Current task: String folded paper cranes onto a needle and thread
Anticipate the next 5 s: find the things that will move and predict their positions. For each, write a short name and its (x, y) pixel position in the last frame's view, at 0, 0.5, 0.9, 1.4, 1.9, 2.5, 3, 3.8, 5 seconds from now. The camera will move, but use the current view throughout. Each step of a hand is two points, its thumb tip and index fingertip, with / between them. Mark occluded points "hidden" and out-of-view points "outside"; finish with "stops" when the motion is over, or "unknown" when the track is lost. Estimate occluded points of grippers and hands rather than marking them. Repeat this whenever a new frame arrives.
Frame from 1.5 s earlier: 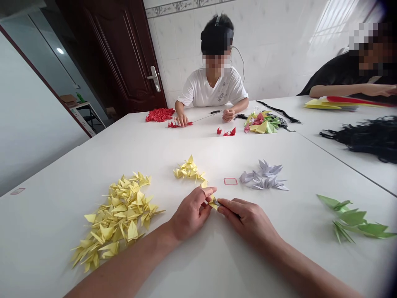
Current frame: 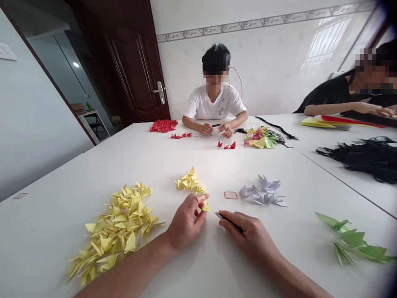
black tweezers: (230, 222) (230, 223) (229, 226) (229, 224) (229, 224) (230, 224) (225, 236) (225, 231) (223, 229)
yellow paper crane: (205, 205) (180, 190) (173, 194) stops
yellow paper crane: hidden hidden hidden hidden (153, 195) (157, 203) (202, 224) (210, 225) (211, 228)
left hand: (202, 210)/(208, 196) (182, 196)/(183, 181) (174, 192)/(176, 177) (141, 197)/(147, 193) (150, 194)/(153, 193) (154, 202)/(161, 201) (198, 226)/(202, 228) (208, 228)/(212, 225) (208, 227)/(212, 225)
right hand: (224, 219)/(216, 215) (221, 222)/(216, 215) (220, 225)/(218, 217) (221, 226)/(218, 218) (221, 226)/(216, 217) (222, 227)/(217, 220) (218, 239)/(211, 230) (220, 231)/(215, 231) (221, 230)/(221, 236)

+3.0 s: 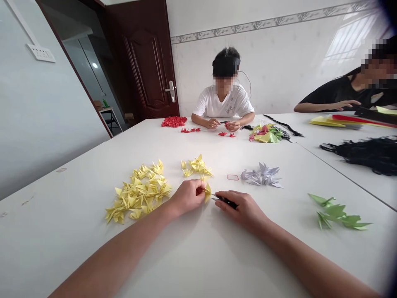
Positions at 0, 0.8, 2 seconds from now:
yellow paper crane: (207, 192) (213, 195) (214, 197)
left hand: (204, 193)/(206, 195) (211, 196)/(215, 195) (211, 195)/(215, 195)
right hand: (219, 201)/(214, 197) (221, 197)/(217, 200) (222, 198)/(221, 204)

